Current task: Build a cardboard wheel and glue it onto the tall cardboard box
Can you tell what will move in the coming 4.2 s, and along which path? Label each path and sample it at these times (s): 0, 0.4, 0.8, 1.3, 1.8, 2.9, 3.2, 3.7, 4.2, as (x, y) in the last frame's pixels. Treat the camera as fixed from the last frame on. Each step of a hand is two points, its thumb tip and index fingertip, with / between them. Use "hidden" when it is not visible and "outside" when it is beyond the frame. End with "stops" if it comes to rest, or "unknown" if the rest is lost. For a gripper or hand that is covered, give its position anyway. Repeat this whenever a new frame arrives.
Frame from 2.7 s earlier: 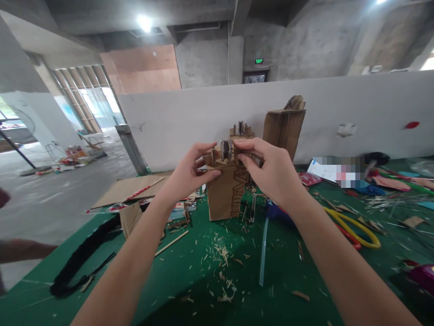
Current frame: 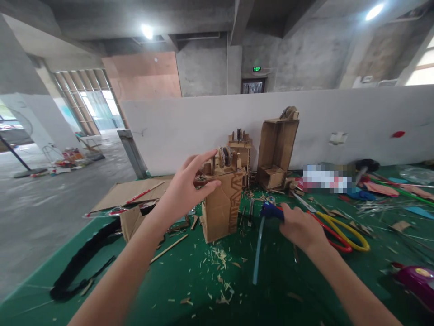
blue hot glue gun: (275, 212) (298, 199) (280, 199) (259, 195) (258, 196) (270, 196) (269, 192) (269, 194) (264, 192)
left hand: (216, 182)/(217, 151) (210, 180)/(214, 150) (217, 182)/(218, 151) (217, 185)/(220, 153) (215, 184)/(220, 153) (215, 185)/(221, 154) (214, 184)/(221, 154) (210, 186)/(215, 157) (209, 187)/(215, 159)
right hand: (288, 220)/(284, 213) (284, 207)/(284, 208) (251, 205)/(261, 216) (241, 202)/(250, 211) (241, 205)/(252, 217) (245, 202)/(261, 219) (246, 198)/(258, 218) (245, 202)/(258, 223) (239, 202)/(252, 220)

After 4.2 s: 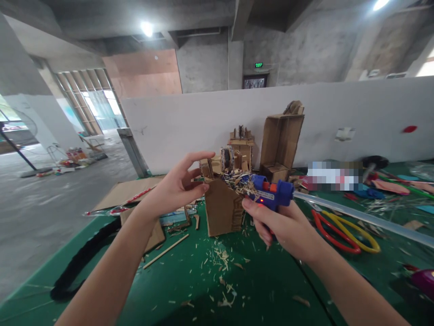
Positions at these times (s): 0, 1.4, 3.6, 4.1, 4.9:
blue hot glue gun: (269, 192) (262, 200) (283, 171) (282, 167) (281, 167)
right hand: (241, 203)/(256, 222) (235, 211)/(242, 219) (261, 174)/(261, 177) (264, 180)/(276, 193) (265, 180)/(282, 194)

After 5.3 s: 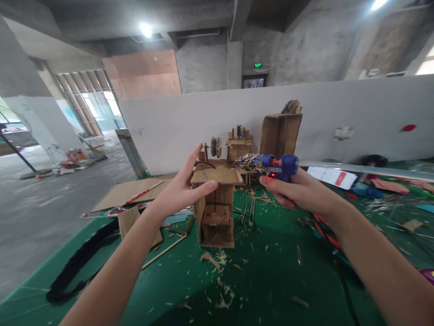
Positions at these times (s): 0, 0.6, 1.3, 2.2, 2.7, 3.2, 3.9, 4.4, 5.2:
blue hot glue gun: (275, 167) (276, 168) (274, 170) (286, 164) (281, 169) (294, 162) (300, 158) (306, 159) (290, 170)
right hand: (258, 180)/(274, 192) (257, 183)/(277, 196) (256, 186)/(267, 197) (262, 180)/(276, 190) (261, 189)/(278, 197) (268, 177)/(289, 195) (271, 171)/(291, 187) (273, 177)/(294, 191) (268, 187)/(280, 197)

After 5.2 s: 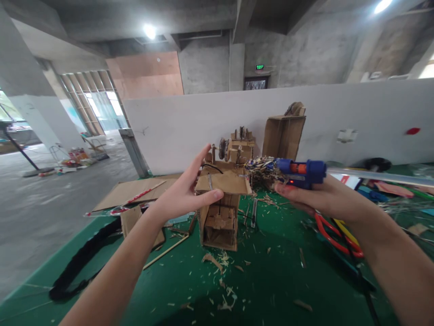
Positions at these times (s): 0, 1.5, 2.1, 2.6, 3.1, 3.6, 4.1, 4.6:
blue hot glue gun: (296, 172) (288, 180) (318, 145) (296, 152) (280, 161) (268, 167) (271, 165) (272, 164)
black string: (213, 167) (213, 167) (213, 167) (204, 163) (196, 160) (201, 139) (202, 122) (204, 131)
left hand: (223, 193)/(211, 144) (217, 185)/(202, 143) (198, 163)/(196, 147) (202, 173)/(199, 182) (189, 169)/(189, 170) (192, 139)/(193, 137) (211, 114)/(206, 110) (211, 119)/(208, 115)
right hand: (274, 189)/(285, 199) (281, 199)/(282, 192) (285, 150)/(283, 156) (268, 158)/(266, 162) (252, 168)/(253, 170) (242, 177)/(245, 167) (238, 172)/(245, 170) (238, 173)/(246, 171)

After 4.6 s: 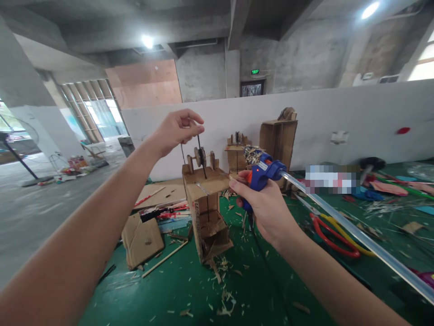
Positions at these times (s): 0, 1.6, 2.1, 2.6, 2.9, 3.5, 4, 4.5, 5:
tall cardboard box with wheel: (209, 211) (242, 202) (236, 198) (215, 194) (215, 196) (214, 197) (215, 197) (218, 202) (223, 202)
blue hot glue gun: (262, 170) hidden (302, 156) hidden hidden hidden hidden hidden hidden
black string: (199, 140) (202, 162) stops
left hand: (205, 129)/(202, 125) (214, 200)/(214, 161) (236, 192)/(217, 164) (226, 185)/(192, 162) (228, 186)/(192, 163) (226, 185)/(191, 162) (221, 185)/(200, 163) (223, 188)/(210, 177) (226, 191)/(216, 178)

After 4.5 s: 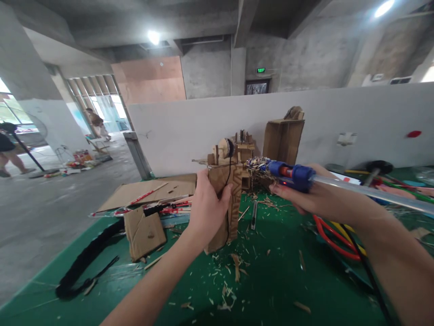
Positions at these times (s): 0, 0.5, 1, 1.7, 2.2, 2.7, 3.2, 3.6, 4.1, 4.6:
tall cardboard box with wheel: (223, 197) (228, 198) (225, 198) (221, 198) (215, 198) (217, 198) (220, 196) (228, 202) (226, 207) (230, 209)
blue hot glue gun: hidden hidden hidden (294, 169) (278, 205) (277, 209) (279, 214) stops
black string: (229, 171) (229, 171) (229, 171) (229, 171) (209, 175) (200, 176) (198, 174) (205, 177) (203, 176) (209, 179)
left hand: (228, 184)/(215, 173) (231, 187)/(222, 174) (229, 185)/(217, 173) (224, 182)/(213, 173) (215, 177)/(216, 172) (202, 179)/(202, 175) (202, 177)/(205, 175) (210, 178)/(213, 179) (208, 179)/(210, 180) (215, 179)/(215, 183)
right hand: (268, 192)/(297, 203) (265, 194)/(294, 202) (266, 190)/(297, 202) (283, 184)/(292, 185) (284, 213)/(282, 205) (281, 217)/(279, 208) (279, 196)/(278, 192) (255, 181)/(243, 162) (239, 197)/(225, 164) (259, 179)/(233, 167)

